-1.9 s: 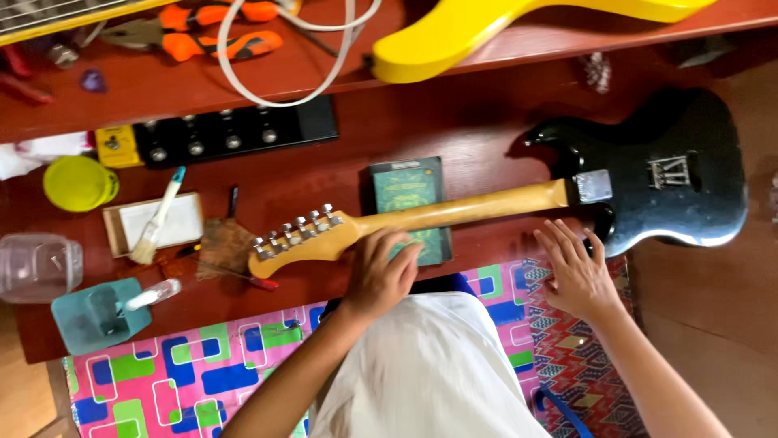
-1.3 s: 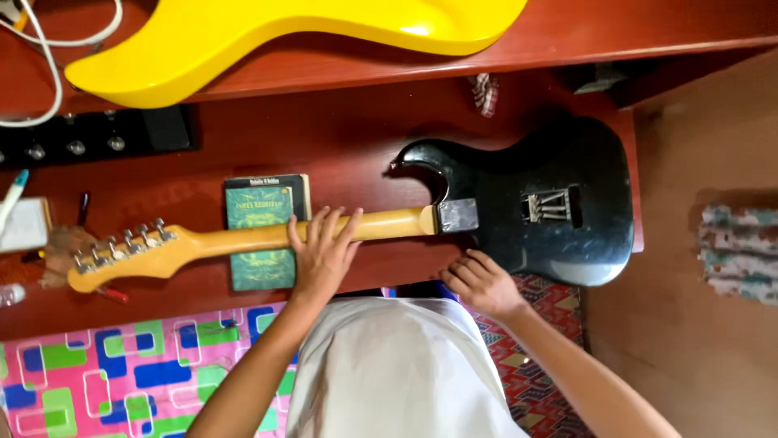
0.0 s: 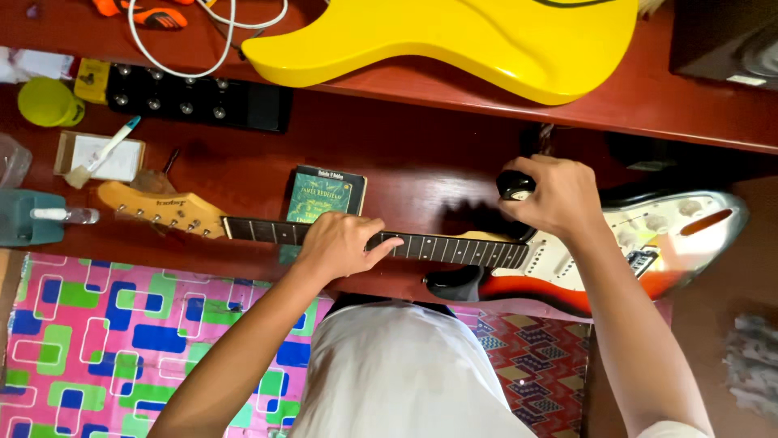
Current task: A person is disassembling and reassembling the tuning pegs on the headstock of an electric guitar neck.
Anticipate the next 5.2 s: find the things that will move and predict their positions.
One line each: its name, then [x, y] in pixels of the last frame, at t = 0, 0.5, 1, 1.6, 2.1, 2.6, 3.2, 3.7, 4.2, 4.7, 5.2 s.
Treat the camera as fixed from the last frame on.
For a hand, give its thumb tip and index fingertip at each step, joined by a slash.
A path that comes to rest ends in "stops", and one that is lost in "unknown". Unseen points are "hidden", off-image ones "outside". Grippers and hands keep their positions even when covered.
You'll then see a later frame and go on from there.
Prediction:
sunburst electric guitar: [486, 253] [465, 228] [465, 238] stops
teal plastic container: [27, 218] [27, 218] [27, 218] [27, 218] [27, 218] [27, 218] [23, 219] [39, 275] [129, 246] [109, 230] [95, 223]
brown rag: [152, 183] [152, 183] [152, 183] [152, 183] [152, 183] [152, 183] [152, 183] [134, 194] [151, 188] stops
red-handled screwdriver: [163, 235] [163, 235] [163, 235] [163, 235] [163, 235] [163, 235] [157, 220] [153, 213] [149, 204] stops
left hand: [394, 243]/[373, 238] [396, 225]/[368, 215] [392, 244]/[389, 206] [297, 253]/[287, 236] [175, 262]/[177, 252] [112, 259]/[115, 256] outside outside [84, 255]/[82, 253] [74, 242]/[68, 230] [60, 230]/[59, 219]
right hand: [504, 197]/[508, 170] [473, 177]/[471, 161] [478, 194]/[480, 176] [396, 262]/[381, 210] [350, 248]/[349, 196] [159, 279]/[160, 265] [124, 233]/[132, 227] [105, 219]/[107, 208] [122, 248]/[123, 251] [112, 233]/[115, 238] [96, 230]/[96, 232]

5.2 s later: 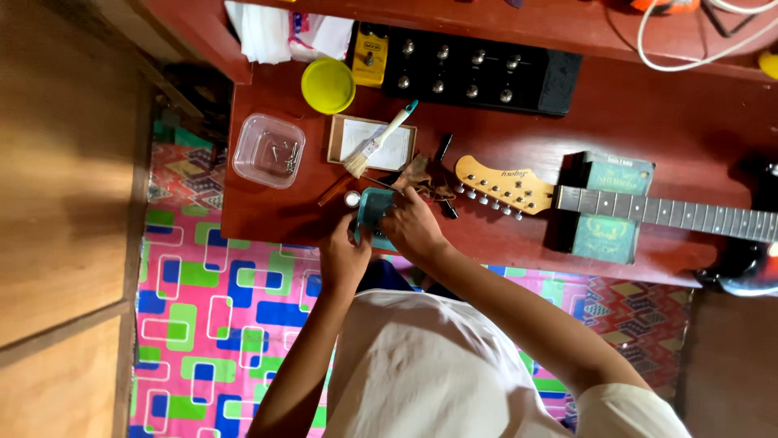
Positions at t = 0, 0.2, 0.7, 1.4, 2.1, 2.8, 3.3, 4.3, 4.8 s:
small clear spray bottle: [353, 200] [353, 200] [353, 200] [353, 200] [353, 200] [353, 200] [353, 200] [326, 216] [330, 202]
small metal tuner bushing: hidden hidden [498, 255] [548, 200] [541, 201] [537, 199] [543, 196] [534, 202] [534, 202]
left hand: [365, 227]/[361, 215] [357, 230]/[350, 219] [491, 258]/[499, 246] [548, 208]/[544, 206] [539, 214]/[534, 208] [537, 214]/[543, 205] [460, 214]/[467, 205] [327, 229]/[317, 206] [329, 214]/[328, 191]
right hand: [388, 225]/[387, 227] [396, 223]/[395, 220] [491, 265]/[488, 256] [550, 208]/[548, 206] [549, 212]/[543, 202] [536, 215]/[545, 207] [544, 216]/[546, 211] [531, 210]/[542, 212] [533, 211]/[544, 210]

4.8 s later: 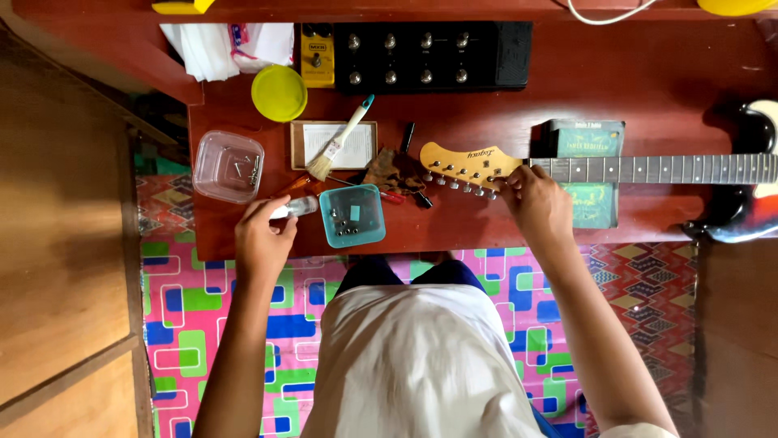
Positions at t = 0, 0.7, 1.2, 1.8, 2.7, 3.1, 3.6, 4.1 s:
teal plastic container: [353, 215] [353, 215] [353, 215] [354, 224] [336, 224] [339, 222] [339, 215] [339, 215]
black Y-shaped socket wrench: [404, 151] [404, 151] [404, 151] [404, 151] [404, 151] [399, 157] [475, 150] [595, 231]
brown rag: [394, 172] [394, 172] [394, 172] [394, 172] [394, 172] [379, 168] [365, 160] [365, 160]
left hand: [295, 220]/[289, 198] [298, 221]/[293, 195] [288, 250]/[245, 214] [328, 243]/[325, 225] [315, 241]/[307, 229] [316, 242]/[310, 228] [330, 261]/[309, 247] [510, 190]/[503, 176]
right hand: [501, 187]/[513, 185] [497, 188]/[510, 180] [502, 183]/[514, 184] [501, 185]/[514, 184] [411, 206]/[432, 200] [400, 183]/[402, 179] [506, 190]/[495, 178] [599, 270]/[596, 239]

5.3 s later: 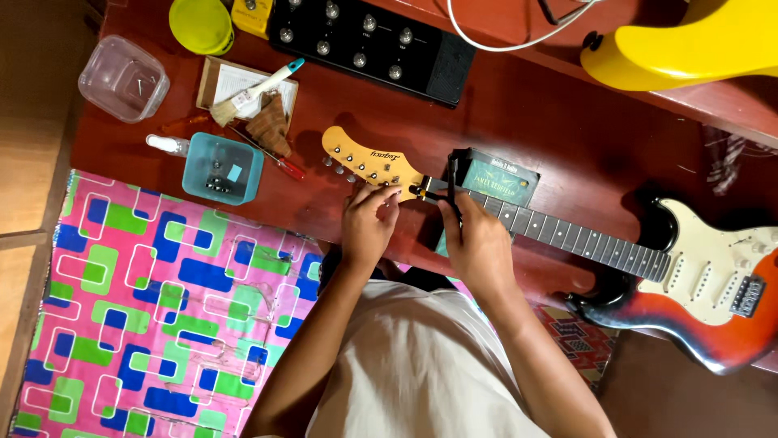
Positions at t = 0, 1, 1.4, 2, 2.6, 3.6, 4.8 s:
black Y-shaped socket wrench: [451, 197] [423, 187] [435, 192] [426, 192] [423, 194] [414, 189] [419, 187]
left hand: [399, 197]/[399, 190] [397, 197]/[391, 188] [397, 196]/[396, 188] [366, 212]/[375, 199] [393, 254]/[388, 231] [364, 224]/[371, 218] [382, 190]/[381, 191]
right hand: [442, 206]/[455, 215] [412, 202]/[425, 203] [415, 204]/[427, 202] [404, 205]/[407, 203] [408, 198]/[415, 199] [387, 182]/[467, 157] [399, 175]/[437, 166]

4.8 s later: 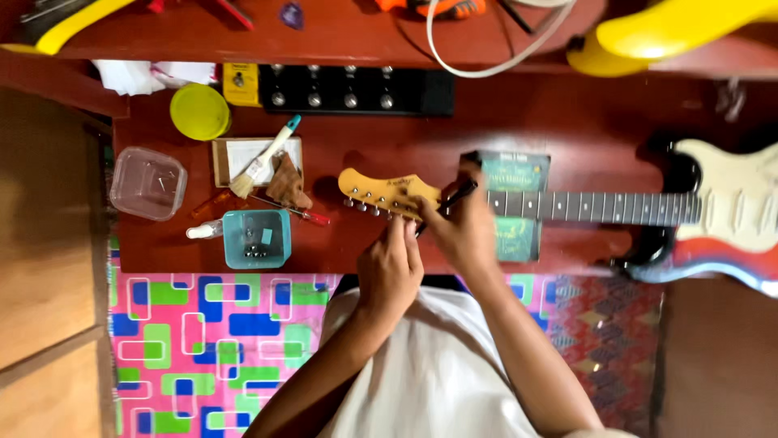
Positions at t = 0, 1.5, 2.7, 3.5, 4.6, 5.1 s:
teal plastic container: [257, 238] [257, 238] [257, 238] [257, 238] [276, 236] [266, 239]
black Y-shaped socket wrench: [442, 207] [440, 203] [322, 282] [382, 267] [405, 229] [405, 229]
left hand: [412, 224]/[411, 223] [397, 224]/[402, 224] [317, 202]/[334, 208] [299, 267]/[299, 258] [252, 264]/[253, 254] [242, 263]/[232, 252]
right hand: [422, 202]/[454, 184] [437, 160]/[455, 170] [420, 225]/[427, 218] [391, 276]/[397, 271] [262, 233]/[261, 238] [261, 235]/[259, 235]

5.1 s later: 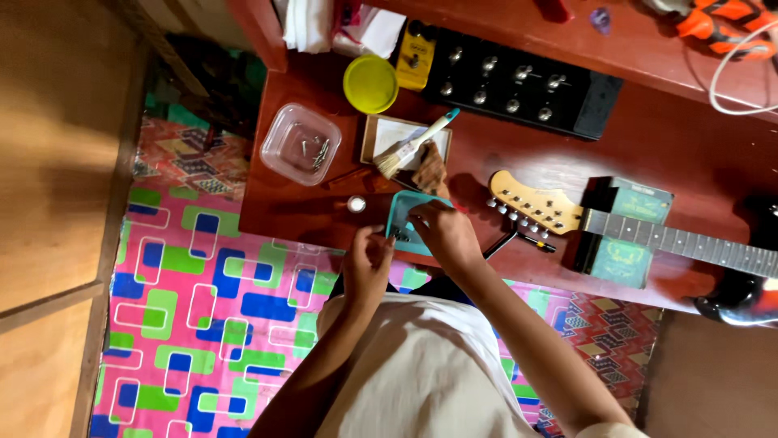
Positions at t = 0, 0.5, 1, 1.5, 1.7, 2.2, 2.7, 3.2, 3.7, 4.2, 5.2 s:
black Y-shaped socket wrench: [514, 234] [514, 234] [514, 234] [514, 234] [514, 234] [514, 234] [514, 234] [514, 234] [514, 234] [499, 236] [499, 239]
small metal tuner bushing: [411, 220] [537, 240] [569, 225] [551, 218] [548, 218] [554, 219] [567, 219] [563, 224] [561, 223] [557, 222] [563, 221]
left hand: [393, 242]/[381, 230] [535, 250]/[537, 242] [564, 232]/[560, 230] [553, 225]/[540, 218] [549, 226]/[542, 217] [552, 230]/[559, 221] [540, 246]/[540, 241] [517, 256]/[519, 246] [505, 252]/[512, 240] [505, 260]/[504, 239] [503, 259]/[507, 239]
right hand: [415, 218]/[413, 217] [536, 243]/[533, 241] [573, 233]/[568, 229] [565, 224]/[553, 217] [564, 226]/[553, 223] [557, 227]/[558, 225] [571, 227]/[572, 225] [565, 228]/[567, 225] [566, 228]/[567, 224] [562, 232]/[563, 225] [562, 226]/[573, 230]

